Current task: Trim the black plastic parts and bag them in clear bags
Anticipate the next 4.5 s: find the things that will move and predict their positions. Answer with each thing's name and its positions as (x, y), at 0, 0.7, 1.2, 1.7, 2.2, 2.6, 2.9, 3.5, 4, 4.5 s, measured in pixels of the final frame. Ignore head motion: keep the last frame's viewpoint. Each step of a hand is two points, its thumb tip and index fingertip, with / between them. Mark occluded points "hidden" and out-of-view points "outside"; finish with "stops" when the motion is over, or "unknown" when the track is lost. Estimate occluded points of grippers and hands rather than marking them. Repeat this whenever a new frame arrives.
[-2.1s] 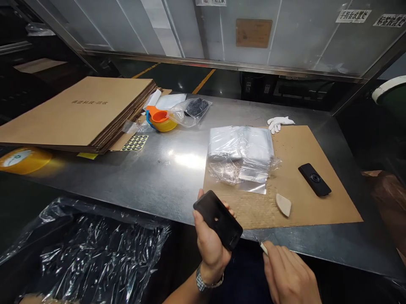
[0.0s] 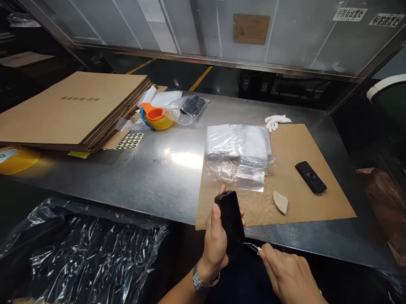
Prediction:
black plastic housing: (232, 225) (247, 229) (255, 251) (256, 256) (255, 258) (251, 251) (242, 234) (252, 255) (253, 234) (252, 241)
cream utility knife: (266, 254) (268, 257) (276, 233) (283, 223) (281, 230) (287, 231) (268, 253) (286, 235) (296, 240) (288, 246)
left hand: (217, 202)/(221, 190) (241, 204)/(259, 216) (250, 216)/(268, 231) (248, 218)/(270, 252) (252, 222)/(269, 250) (246, 216)/(264, 237) (233, 209)/(242, 204) (249, 226)/(256, 220) (238, 213)/(252, 211) (248, 227)/(241, 207)
right hand: (263, 252)/(268, 267) (251, 257)/(257, 263) (257, 232)/(261, 226) (264, 216)/(262, 227) (261, 228)/(256, 226) (267, 221)/(265, 224) (251, 258)/(255, 245) (268, 220)/(264, 228) (273, 241)/(268, 230) (293, 248)/(269, 234)

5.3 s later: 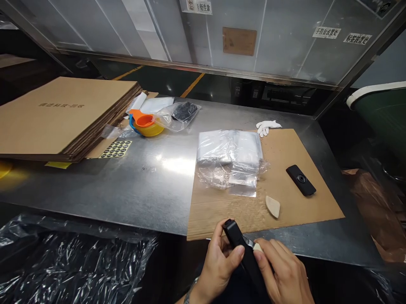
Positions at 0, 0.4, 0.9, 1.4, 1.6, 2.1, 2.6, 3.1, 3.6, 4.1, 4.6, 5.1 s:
black plastic housing: hidden hidden hidden hidden hidden (250, 256) (250, 259) (251, 228) (233, 228) stops
cream utility knife: (260, 252) (261, 252) (260, 250) (263, 246) (260, 248) (259, 248) (283, 228) (314, 221) stops
left hand: (243, 246)/(234, 223) (243, 246)/(235, 223) (242, 247)/(234, 223) (242, 246)/(233, 223) (244, 249)/(235, 224) (244, 251)/(235, 225) (241, 238)/(232, 218) (237, 218)/(243, 219) unknown
right hand: (259, 254)/(254, 250) (260, 254)/(254, 248) (260, 253)/(254, 249) (260, 245)/(254, 253) (258, 248)/(251, 247) (259, 250)/(251, 246) (278, 224)/(273, 220) (277, 214)/(278, 199) (247, 187)/(244, 184) (243, 181)/(245, 180) (241, 190)/(244, 187) (241, 185)/(243, 184)

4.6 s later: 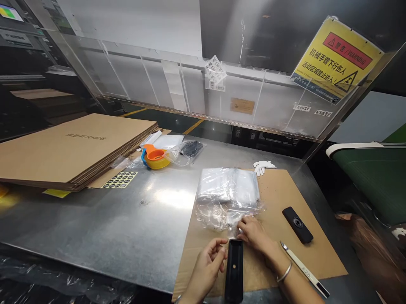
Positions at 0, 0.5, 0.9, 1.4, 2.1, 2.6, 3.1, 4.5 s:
black plastic housing: (235, 270) (235, 270) (235, 270) (235, 270) (235, 270) (235, 270) (235, 270) (238, 282)
clear plastic bag: (236, 226) (237, 221) (240, 220) (243, 222) (254, 217) (246, 248) (236, 266) (216, 257)
left hand: (228, 246)/(228, 244) (228, 234)/(232, 224) (236, 223)/(239, 214) (237, 219)/(238, 224) (230, 227)/(237, 226) (243, 243)/(247, 237) (226, 247)/(235, 245) (208, 254)/(212, 251)
right hand: (237, 233)/(240, 229) (238, 227)/(240, 226) (242, 221)/(242, 223) (245, 226)/(246, 223) (275, 219)/(273, 225) (240, 271)/(231, 268) (260, 265)/(253, 265) (249, 283)/(249, 294)

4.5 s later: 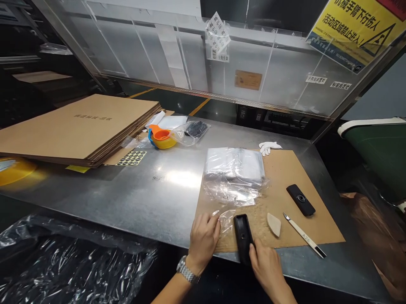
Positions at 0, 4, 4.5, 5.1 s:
black plastic housing: hidden outside outside (255, 237)
right hand: (254, 243)/(253, 252) (320, 203)/(313, 197) outside (263, 270)/(261, 234)

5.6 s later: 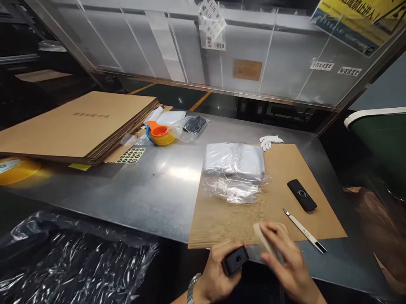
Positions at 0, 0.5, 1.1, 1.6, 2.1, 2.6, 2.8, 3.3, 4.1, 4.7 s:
black plastic housing: (235, 261) (227, 285) (223, 247) (229, 281) (226, 287) (226, 269) (228, 264) (222, 249) (231, 252) (230, 253)
cream utility knife: (304, 231) (304, 231) (304, 231) (304, 231) (304, 231) (304, 231) (304, 231) (304, 231) (304, 231) (293, 236)
beige wedge sponge: (266, 242) (237, 275) (251, 270) (249, 246) (243, 259) (248, 242) (240, 250) (238, 281) (266, 221) (265, 221)
left hand: (244, 266)/(248, 259) (244, 282)/(246, 285) (213, 220)/(229, 214) (228, 239)/(252, 279) (229, 248)/(245, 295) (225, 234)/(235, 229) (233, 231)/(241, 230) (221, 226)/(231, 237) (223, 228)/(242, 238) (225, 228)/(243, 238)
right hand: (260, 251)/(256, 226) (242, 300)/(233, 269) (256, 285)/(251, 258) (253, 262)/(237, 245) (252, 269)/(235, 253) (249, 253)/(240, 232) (242, 265)/(231, 243) (245, 292)/(232, 281) (271, 220)/(272, 210) (292, 238)/(287, 234)

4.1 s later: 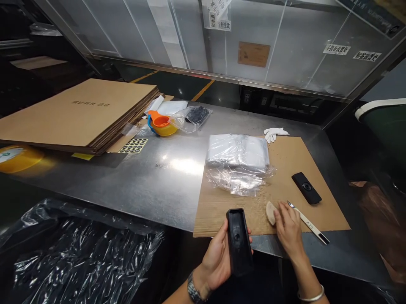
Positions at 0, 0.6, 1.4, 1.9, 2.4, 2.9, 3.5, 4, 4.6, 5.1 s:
black plastic housing: (239, 241) (238, 243) (227, 225) (227, 225) (226, 226) (223, 226) (211, 227) (206, 229) (213, 226) (222, 229)
cream utility knife: (309, 224) (298, 227) (246, 277) (242, 275) (244, 276) (242, 275) (239, 269) (234, 267) (240, 260) (255, 259)
left hand: (230, 218)/(249, 228) (231, 218)/(249, 229) (216, 206)/(234, 208) (215, 206)/(234, 211) (211, 209)/(220, 196) (208, 211)/(216, 197) (191, 219)/(198, 199) (187, 226)/(189, 205) (195, 218)/(204, 203) (208, 211)/(226, 207)
right hand: (276, 212)/(277, 202) (298, 229)/(293, 225) (239, 273)/(243, 298) (236, 269)/(239, 298) (236, 272)/(241, 297) (235, 270)/(238, 296) (247, 275)/(238, 260) (246, 273)/(235, 258) (247, 276)/(240, 254) (256, 266)/(246, 256)

